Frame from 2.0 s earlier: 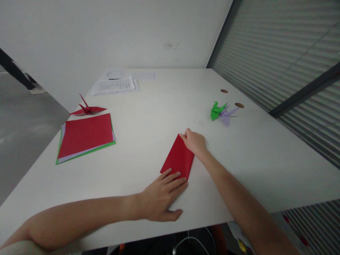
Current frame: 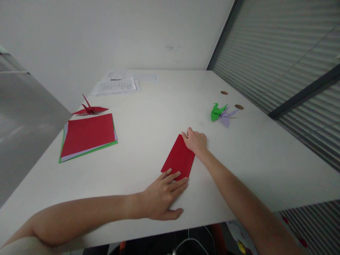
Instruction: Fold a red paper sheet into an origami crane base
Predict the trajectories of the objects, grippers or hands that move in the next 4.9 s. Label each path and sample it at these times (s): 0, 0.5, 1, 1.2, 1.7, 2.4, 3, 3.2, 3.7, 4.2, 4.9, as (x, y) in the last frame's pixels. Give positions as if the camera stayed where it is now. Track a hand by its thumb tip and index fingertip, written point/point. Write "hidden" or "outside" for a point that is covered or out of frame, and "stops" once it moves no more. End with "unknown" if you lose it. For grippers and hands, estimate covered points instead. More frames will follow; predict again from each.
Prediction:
left hand: (182, 212)/(190, 185) (181, 212)/(190, 185) (182, 213)/(190, 185) (182, 212)/(190, 185) (182, 212)/(190, 185) (182, 212)/(190, 185) (183, 213)/(189, 180) (182, 213)/(189, 181) (183, 212)/(190, 180) (182, 213)/(189, 180) (180, 199)/(182, 176)
right hand: (183, 133)/(188, 134) (185, 130)/(190, 130) (183, 135)/(185, 136) (169, 150)/(174, 149) (180, 127)/(184, 128) (169, 163)/(166, 146) (180, 145)/(179, 130) (174, 165)/(170, 147) (174, 143)/(173, 130) (174, 136)/(172, 127) (183, 145)/(182, 141)

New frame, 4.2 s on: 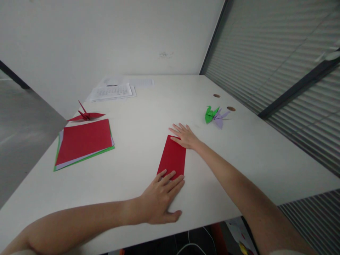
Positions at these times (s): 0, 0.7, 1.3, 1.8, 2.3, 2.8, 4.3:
folded red paper sheet: (172, 157) (172, 155) (167, 149) (177, 156) (168, 152) (166, 151) (176, 164)
left hand: (181, 215)/(186, 181) (178, 201)/(180, 177) (157, 158)/(157, 162) (166, 156)/(166, 148) (168, 176)/(168, 156) (166, 173)/(166, 156) (177, 218)/(184, 181)
right hand: (170, 139)/(168, 129) (180, 147)/(178, 143) (180, 146)/(177, 141) (184, 143)/(188, 125) (176, 162)/(171, 153) (171, 172)/(169, 165) (177, 155)/(175, 156)

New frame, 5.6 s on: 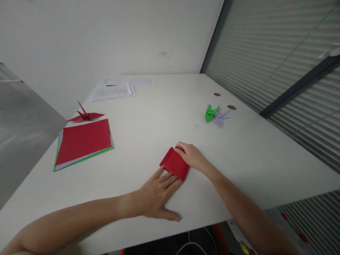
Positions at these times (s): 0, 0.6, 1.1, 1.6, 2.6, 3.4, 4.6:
folded red paper sheet: (175, 164) (176, 165) (178, 165) (169, 154) (171, 161) stops
left hand: (181, 223)/(186, 181) (182, 223)/(186, 180) (181, 220)/(182, 179) (166, 169)/(167, 163) (179, 218)/(186, 180) (181, 227)/(185, 186) (182, 223)/(186, 190)
right hand: (175, 149)/(176, 152) (173, 149)/(174, 150) (174, 149)/(175, 149) (180, 166)/(176, 165) (174, 149)/(174, 153) (172, 150)/(172, 148) (171, 148)/(173, 147)

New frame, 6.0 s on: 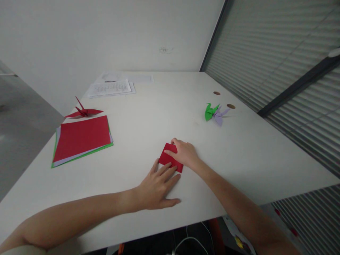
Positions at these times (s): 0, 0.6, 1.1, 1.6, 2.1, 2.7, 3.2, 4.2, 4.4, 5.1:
left hand: (179, 203)/(181, 176) (179, 200)/(178, 177) (179, 199)/(171, 171) (176, 196)/(168, 170) (176, 194)/(168, 170) (176, 195)/(168, 170) (176, 195)/(168, 170) (178, 200)/(177, 175) (179, 201)/(178, 177) (185, 201)/(183, 169)

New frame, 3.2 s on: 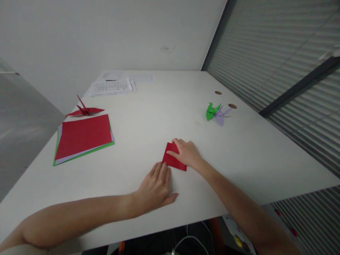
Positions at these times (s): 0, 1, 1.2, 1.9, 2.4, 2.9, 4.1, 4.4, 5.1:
left hand: (176, 195)/(169, 170) (178, 200)/(178, 175) (179, 201)/(179, 176) (185, 200)/(183, 169) (187, 201)/(184, 169) (193, 214)/(187, 171) (191, 205)/(187, 169) stops
right hand: (168, 150)/(173, 144) (168, 151)/(173, 144) (168, 151)/(173, 144) (167, 151)/(172, 144) (167, 150)/(172, 144) (167, 150)/(173, 144) (167, 150)/(172, 143) (169, 147)/(173, 141) (171, 142)/(174, 136)

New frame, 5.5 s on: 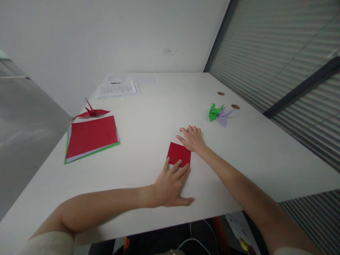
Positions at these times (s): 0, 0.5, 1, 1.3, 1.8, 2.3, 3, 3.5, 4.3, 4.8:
folded red paper sheet: (179, 155) (179, 155) (179, 154) (179, 155) (179, 154) (179, 154) (175, 150) (174, 151) (175, 150) (171, 144)
left hand: (195, 202)/(192, 169) (195, 202)/(192, 169) (195, 202)/(192, 169) (193, 196)/(192, 169) (193, 202)/(191, 169) (174, 162)/(176, 164) (170, 160)/(173, 152) (170, 152)/(173, 142) (172, 158)/(172, 153) (162, 145)/(165, 145)
right hand: (177, 135)/(181, 130) (178, 140)/(180, 134) (179, 137)/(182, 132) (177, 144)/(179, 140) (178, 149)/(177, 143) (181, 148)/(177, 146) (180, 150)/(177, 146) (180, 150)/(176, 147) (179, 148)/(176, 143) (185, 139)/(182, 136)

